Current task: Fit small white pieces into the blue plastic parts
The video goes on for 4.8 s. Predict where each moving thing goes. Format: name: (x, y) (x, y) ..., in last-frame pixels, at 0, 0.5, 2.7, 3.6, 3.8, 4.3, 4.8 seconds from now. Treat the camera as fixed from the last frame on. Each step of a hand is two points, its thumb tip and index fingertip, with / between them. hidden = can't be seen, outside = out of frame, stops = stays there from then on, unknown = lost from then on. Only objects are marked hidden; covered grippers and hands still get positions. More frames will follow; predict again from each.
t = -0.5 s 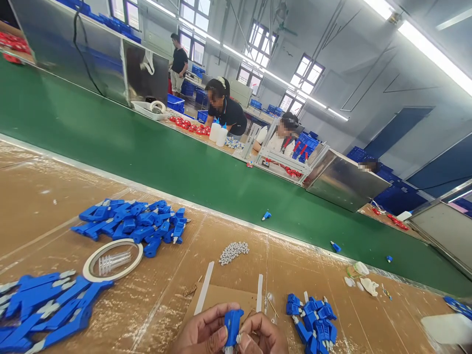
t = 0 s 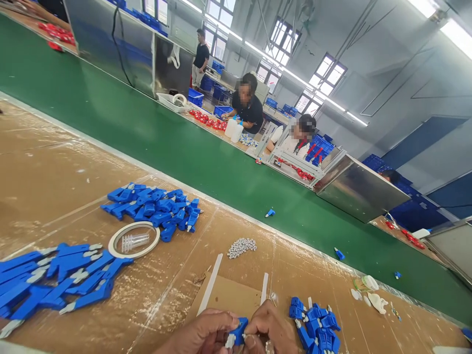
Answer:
blue plastic part with white tip: hidden (237, 332) (210, 229) stops
blue plastic part with white tip: hidden hidden (224, 271) (221, 307) (221, 307) (221, 306) (222, 311)

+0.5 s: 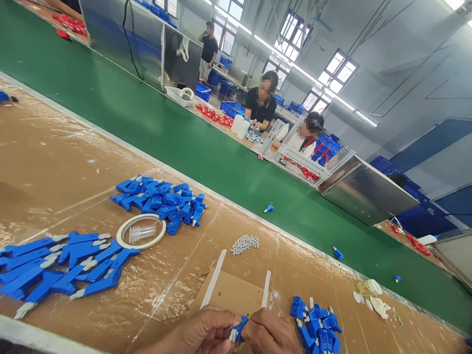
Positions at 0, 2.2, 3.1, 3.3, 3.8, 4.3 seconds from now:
blue plastic part with white tip: (239, 328) (215, 225) stops
blue plastic part with white tip: hidden (228, 268) (224, 303) (224, 303) (225, 302) (226, 308)
right hand: (246, 330)/(237, 337) (281, 335)/(277, 346) (239, 326)/(232, 330) (232, 328)/(229, 322) (243, 333)/(229, 333) (247, 332)/(234, 337)

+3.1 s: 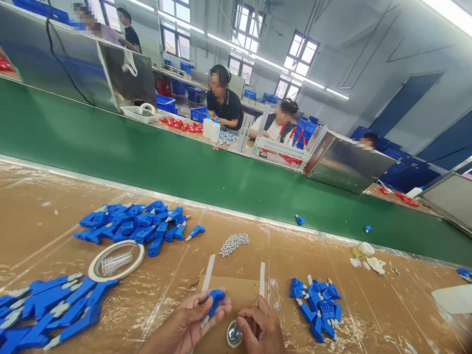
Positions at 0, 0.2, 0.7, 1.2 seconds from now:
left hand: (217, 298)/(222, 291) (216, 299)/(225, 292) (215, 310)/(221, 287) (212, 303)/(217, 293)

